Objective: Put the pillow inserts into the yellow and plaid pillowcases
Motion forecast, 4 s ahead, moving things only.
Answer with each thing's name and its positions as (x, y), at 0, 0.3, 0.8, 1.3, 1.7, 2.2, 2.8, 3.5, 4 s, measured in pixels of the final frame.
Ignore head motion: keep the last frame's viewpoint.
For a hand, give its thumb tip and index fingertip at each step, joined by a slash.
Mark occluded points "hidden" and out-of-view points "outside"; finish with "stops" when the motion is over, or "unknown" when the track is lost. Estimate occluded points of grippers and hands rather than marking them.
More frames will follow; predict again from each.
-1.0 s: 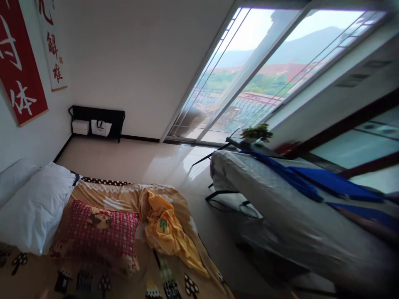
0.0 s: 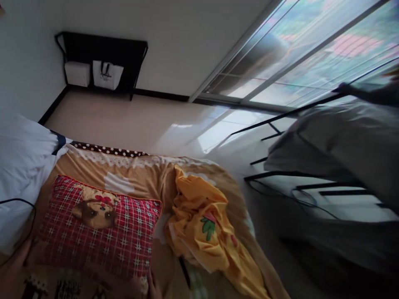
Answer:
red plaid pillow with bear print: (97, 233) (99, 232) (103, 231) (103, 225) (105, 222) (104, 220) (104, 221) (103, 224) (102, 227)

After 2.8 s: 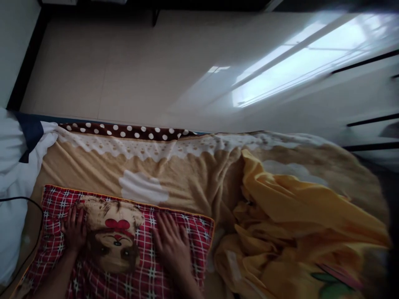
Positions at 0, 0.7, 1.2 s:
red plaid pillow with bear print: (117, 253) (116, 256) (114, 262)
right hand: (151, 229)/(155, 213) (170, 224)/(172, 209) (171, 223)/(170, 211)

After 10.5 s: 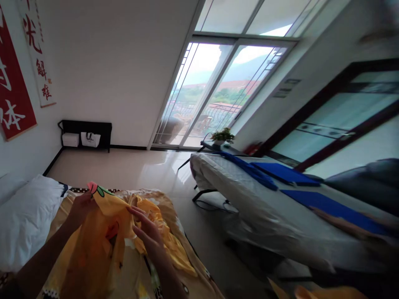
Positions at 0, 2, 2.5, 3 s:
yellow pillowcase with carrot print: (100, 245) (107, 247) (107, 235) (104, 243)
right hand: (133, 226)/(129, 208) (179, 218)/(167, 217) (165, 209)/(161, 219) (149, 223)/(145, 227)

